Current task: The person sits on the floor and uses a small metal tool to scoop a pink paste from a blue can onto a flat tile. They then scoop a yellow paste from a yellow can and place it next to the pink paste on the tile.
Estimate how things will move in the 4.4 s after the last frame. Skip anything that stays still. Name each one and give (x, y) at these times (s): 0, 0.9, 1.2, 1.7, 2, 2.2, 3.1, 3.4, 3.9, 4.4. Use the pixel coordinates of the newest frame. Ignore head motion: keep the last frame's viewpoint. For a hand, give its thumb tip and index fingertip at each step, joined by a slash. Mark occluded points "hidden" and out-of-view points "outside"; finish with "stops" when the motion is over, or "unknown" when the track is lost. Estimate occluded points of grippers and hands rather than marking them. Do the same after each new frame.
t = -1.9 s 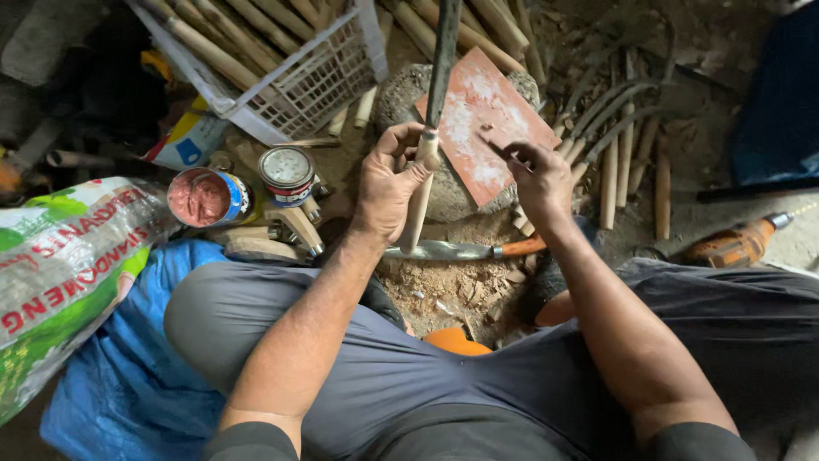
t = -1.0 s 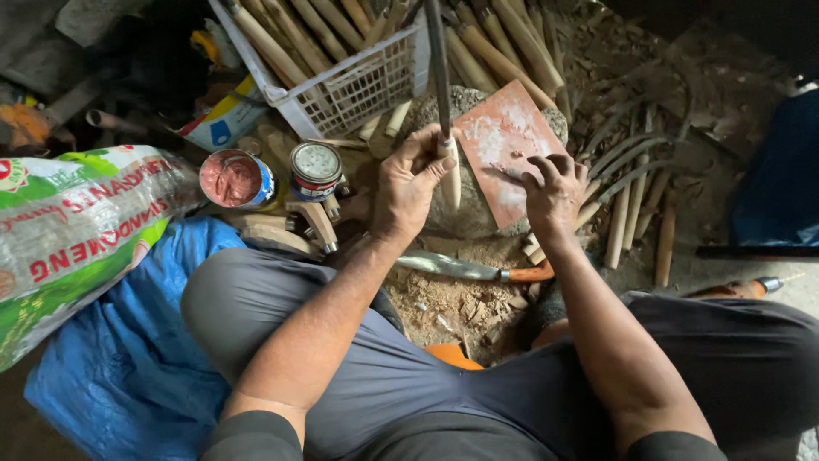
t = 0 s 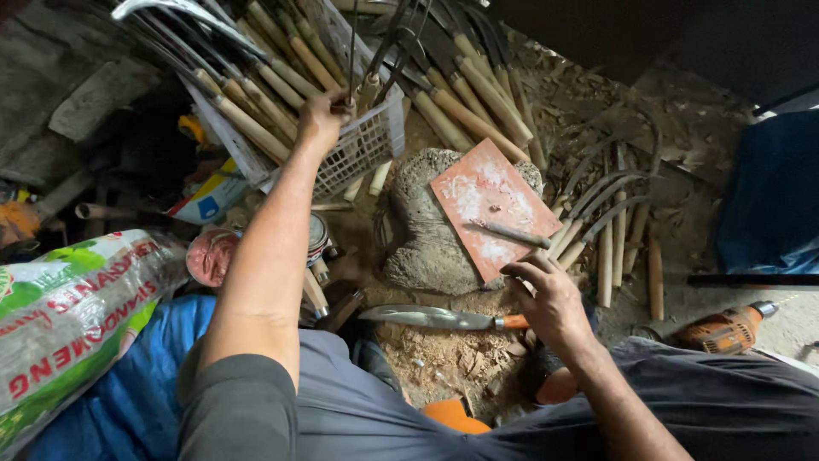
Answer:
small metal scraping tool: (511, 233) (511, 233) (511, 233) (511, 233) (511, 233) (511, 233) (511, 233) (511, 233) (511, 233) (556, 114)
blue can of pink paste: (214, 256) (214, 256) (214, 256) (214, 256) (214, 256) (194, 129) (274, 47) (447, 85) (469, 124) (446, 163)
left hand: (354, 112)/(358, 88) (326, 22)/(317, 3) (233, 38)/(223, 36) (150, 92)/(96, 102) (252, 143)/(124, 106) (240, 133)/(117, 93) (318, 59)/(185, 1) (468, 138)/(405, 28) (488, 161)/(438, 80) (467, 204)/(408, 143)
right hand: (511, 284)/(509, 271) (512, 238)/(508, 231) (501, 258)/(492, 249) (497, 208)/(482, 196) (497, 177)/(483, 164) (506, 165)/(491, 152) (495, 112)/(484, 97) (537, 82)/(524, 79) (686, 79)/(682, 67) (592, 118)/(592, 104)

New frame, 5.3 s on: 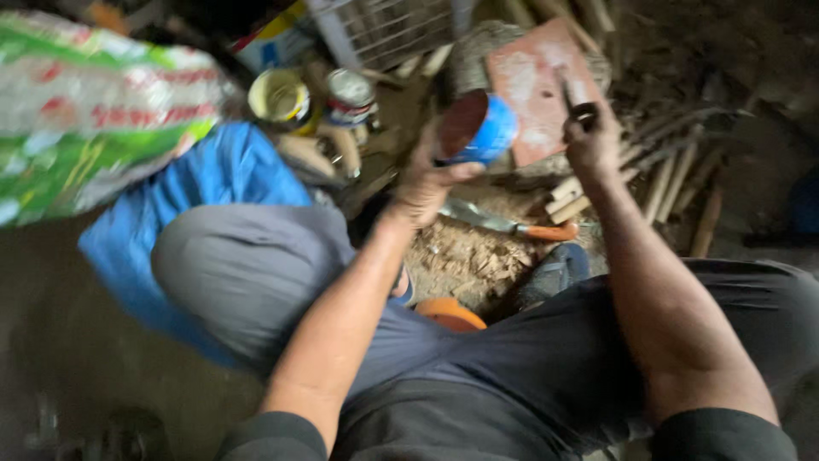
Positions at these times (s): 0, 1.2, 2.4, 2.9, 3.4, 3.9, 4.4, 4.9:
small metal scraping tool: (572, 97) (559, 106) (556, 142) (572, 146) (545, 143) (494, 150) (487, 165) (470, 190)
blue can of pink paste: (476, 128) (453, 104) (434, 136) (439, 117) (445, 147) (436, 153) (444, 168) (440, 166)
left hand: (474, 172)/(458, 112) (414, 94)/(461, 91) (404, 123)/(439, 115) (399, 101)/(438, 91) (421, 111)/(466, 117) (429, 119)/(453, 151) (438, 138)/(458, 156) (434, 138)/(457, 145)
right hand: (568, 122)/(574, 110) (574, 122)/(573, 110) (567, 163)/(564, 139) (577, 152)/(569, 141) (554, 154)/(551, 137) (542, 159)/(510, 147) (521, 189)/(500, 165) (487, 225)/(478, 189)

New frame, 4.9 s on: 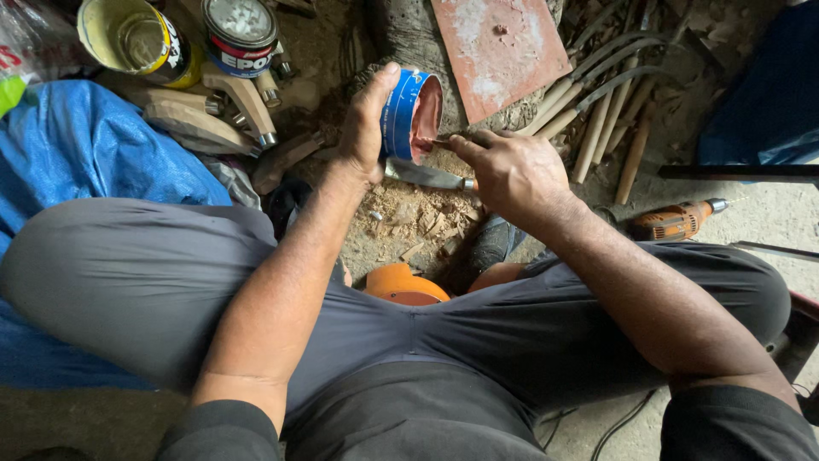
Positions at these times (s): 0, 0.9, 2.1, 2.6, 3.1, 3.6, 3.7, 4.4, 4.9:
small metal scraping tool: (448, 143) (451, 150) (521, 64) (522, 72) (530, 76) (481, 115) (474, 118) (440, 142) (431, 156)
blue can of pink paste: (411, 115) (404, 103) (393, 88) (395, 91) (396, 87) (404, 96) (408, 100) (410, 113) (408, 119)
left hand: (388, 69)/(416, 76) (372, 70)/(398, 57) (341, 60)/(379, 52) (345, 63)/(381, 56) (346, 54)/(380, 46) (363, 52)/(395, 30) (371, 57)/(404, 39) (380, 79)/(408, 53) (378, 89)/(404, 61)
right hand: (466, 183)/(451, 137) (465, 154)/(448, 138) (541, 83)/(529, 61) (528, 104)/(529, 77) (555, 90)/(541, 75) (508, 124)/(496, 108) (496, 134)/(478, 111) (457, 150)/(437, 141) (447, 165)/(421, 154)

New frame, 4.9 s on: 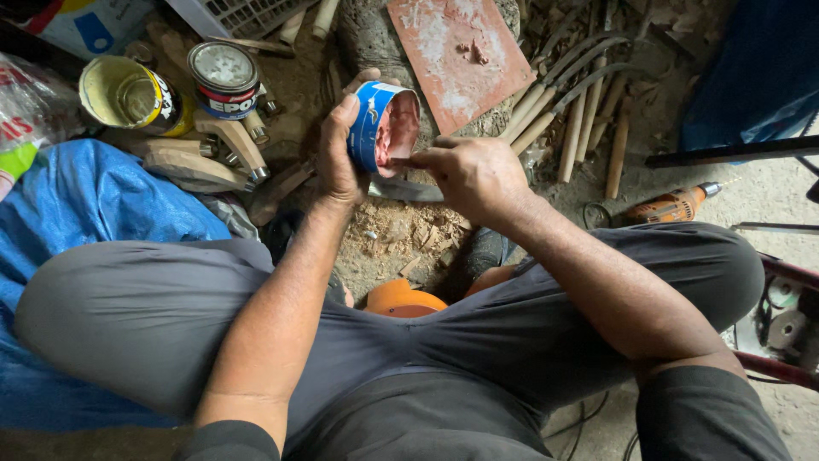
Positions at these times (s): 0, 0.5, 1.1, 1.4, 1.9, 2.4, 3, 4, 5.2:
small metal scraping tool: (412, 161) (409, 178) (480, 72) (506, 67) (498, 77) (500, 89) (521, 81) (436, 123) (400, 162)
blue can of pink paste: (384, 128) (369, 136) (357, 116) (360, 115) (363, 117) (365, 118) (367, 113) (380, 132) (370, 132)
left hand: (350, 101)/(375, 74) (332, 114)/(355, 81) (304, 105)/(331, 87) (304, 101)/(336, 86) (308, 99)/(343, 87) (311, 99)/(347, 83) (307, 98)/(347, 63) (345, 96)/(382, 87) (321, 105)/(364, 76)
right hand: (429, 169)/(402, 161) (415, 188)/(398, 173) (493, 90)/(486, 75) (518, 80)/(516, 62) (516, 94)/(504, 76) (510, 110)/(507, 77) (529, 102)/(514, 89) (457, 152)/(439, 127) (431, 184)/(394, 160)

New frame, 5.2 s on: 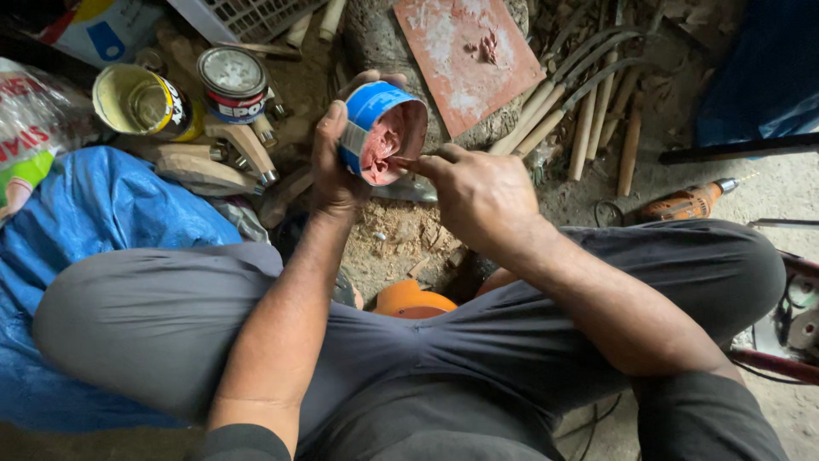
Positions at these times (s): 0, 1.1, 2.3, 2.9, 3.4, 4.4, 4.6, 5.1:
small metal scraping tool: (412, 163) (391, 184) (487, 82) (500, 92) (506, 89) (438, 108) (434, 96) (429, 135)
blue can of pink paste: (381, 132) (360, 131) (366, 118) (370, 113) (377, 110) (387, 118) (388, 120) (387, 125)
left hand: (332, 105)/(375, 75) (307, 114)/(339, 77) (312, 106)/(341, 94) (318, 101)/(360, 84) (321, 97)/(362, 71) (347, 92)/(397, 91) (352, 92)/(403, 94) (354, 101)/(389, 99)
right hand: (444, 184)/(406, 160) (392, 194)/(380, 174) (504, 93)/(492, 75) (515, 110)/(504, 90) (517, 102)/(512, 86) (456, 116)/(440, 104) (469, 99)/(441, 93) (456, 140)/(433, 135)

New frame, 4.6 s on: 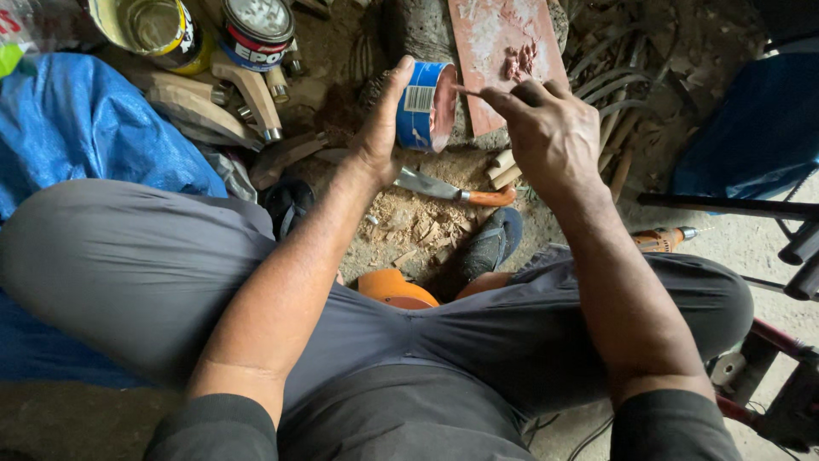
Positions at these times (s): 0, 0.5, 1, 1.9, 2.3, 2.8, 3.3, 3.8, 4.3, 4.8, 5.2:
small metal scraping tool: (479, 93) (461, 131) (476, 106) (503, 107) (478, 133) (440, 173) (445, 163) (444, 163) (420, 172) (414, 182) (412, 173)
blue can of pink paste: (426, 106) (423, 111) (423, 114) (417, 107) (419, 115) (421, 128) (409, 124) (413, 131) (410, 137) (399, 134) (384, 122)
left hand: (402, 69)/(443, 83) (401, 78)/(426, 85) (405, 78)/(435, 91) (368, 72)/(419, 61) (369, 56)/(424, 66) (389, 92)/(432, 78) (358, 74)/(421, 74) (378, 92)/(428, 80) (381, 98)/(420, 86) (370, 100)/(404, 83) (344, 89)/(381, 69)
right hand: (512, 105)/(487, 92) (488, 142)/(464, 132) (514, 115)/(482, 102) (517, 124)/(512, 99) (500, 139)/(487, 131) (469, 181)/(437, 165) (465, 174)/(452, 166) (472, 173)/(447, 156) (440, 192)/(422, 169) (417, 196)/(408, 180) (433, 189)/(417, 171)

